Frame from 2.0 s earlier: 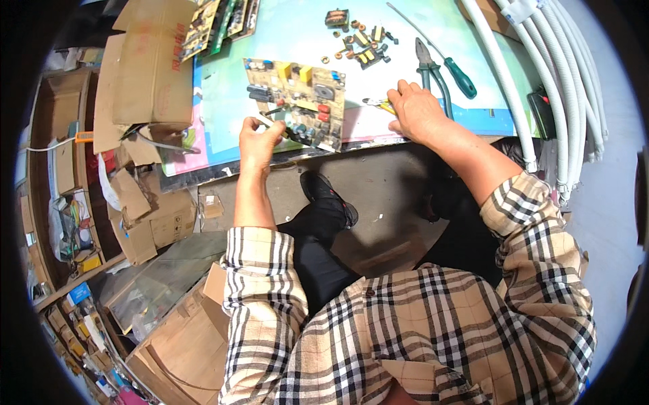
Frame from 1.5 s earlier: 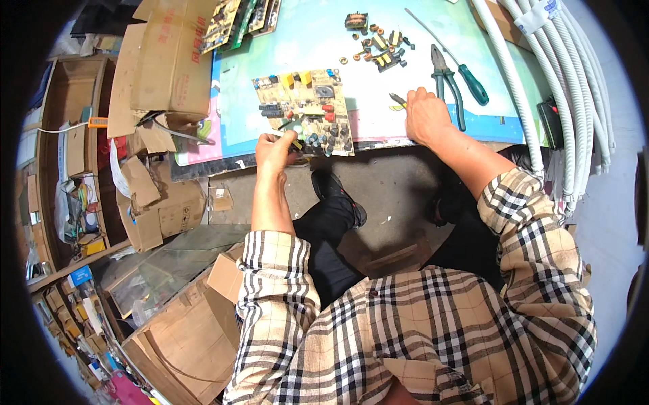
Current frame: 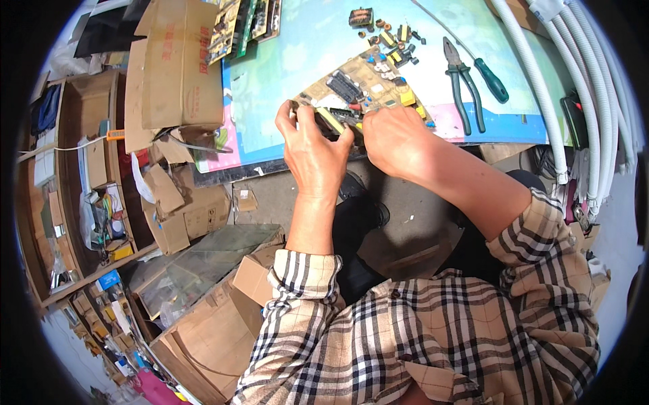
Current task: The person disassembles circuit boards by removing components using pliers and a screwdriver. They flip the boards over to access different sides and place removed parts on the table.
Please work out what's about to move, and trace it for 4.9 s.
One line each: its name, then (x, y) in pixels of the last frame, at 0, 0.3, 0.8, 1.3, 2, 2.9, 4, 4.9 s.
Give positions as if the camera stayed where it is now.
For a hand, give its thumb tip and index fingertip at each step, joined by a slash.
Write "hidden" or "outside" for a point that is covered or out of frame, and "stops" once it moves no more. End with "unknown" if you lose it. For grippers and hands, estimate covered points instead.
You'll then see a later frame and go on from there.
large green and tan circuit board: (360, 93) (360, 94) (360, 102) (354, 107) (354, 103) (335, 125) (247, 134) (261, 125)
yellow-handled cutting pliers: (358, 125) (357, 124) (360, 130) (354, 144) (348, 137) (341, 157) (361, 112) (336, 124)
left hand: (342, 128)/(311, 108) (343, 130)/(313, 109) (343, 134)/(318, 114) (329, 138)/(304, 117) (327, 134)/(305, 118) (320, 137)/(291, 116) (250, 137)/(268, 118) (268, 132)/(284, 120)
right hand: (378, 141)/(379, 138) (375, 137)/(380, 136) (355, 136)/(371, 139) (348, 154)/(366, 164) (338, 148)/(350, 163) (343, 170)/(353, 169) (365, 121)/(373, 123) (363, 141)/(368, 134)

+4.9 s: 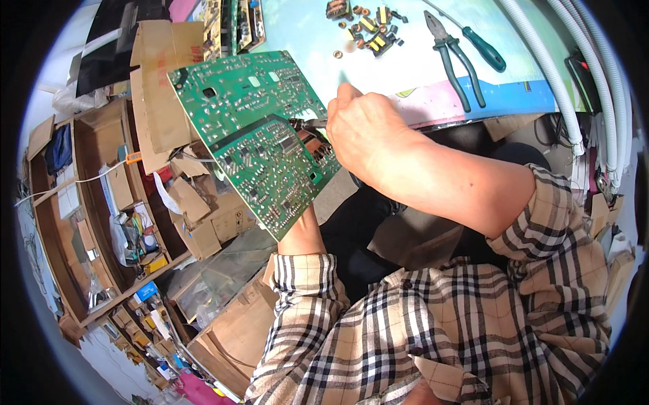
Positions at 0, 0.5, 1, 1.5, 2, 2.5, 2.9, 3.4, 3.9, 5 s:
large green and tan circuit board: (259, 134) (264, 135) (267, 134) (269, 130) (267, 126) (260, 131) (271, 125) (301, 106) (347, 100) (341, 86)
yellow-handled cutting pliers: (322, 124) (324, 127) (330, 134) (326, 136) (345, 144) (331, 139) (339, 136) (347, 130) hidden hidden
left hand: (266, 140)/(280, 125) (273, 143)/(280, 131) (258, 150)/(273, 135) (281, 154)/(273, 146) (251, 151)/(258, 134) (262, 152)/(276, 136) (271, 147)/(279, 141) (285, 128)/(295, 130) (315, 121)/(300, 141) (329, 108)/(312, 127)
right hand: (358, 134)/(363, 125) (347, 129)/(349, 123) (343, 140)/(350, 137) (344, 148)/(353, 149) (337, 164)/(357, 177) (320, 150)/(336, 165) (334, 145)/(352, 152) (350, 138)/(368, 134) (371, 130)/(362, 106) (354, 53)/(364, 52)

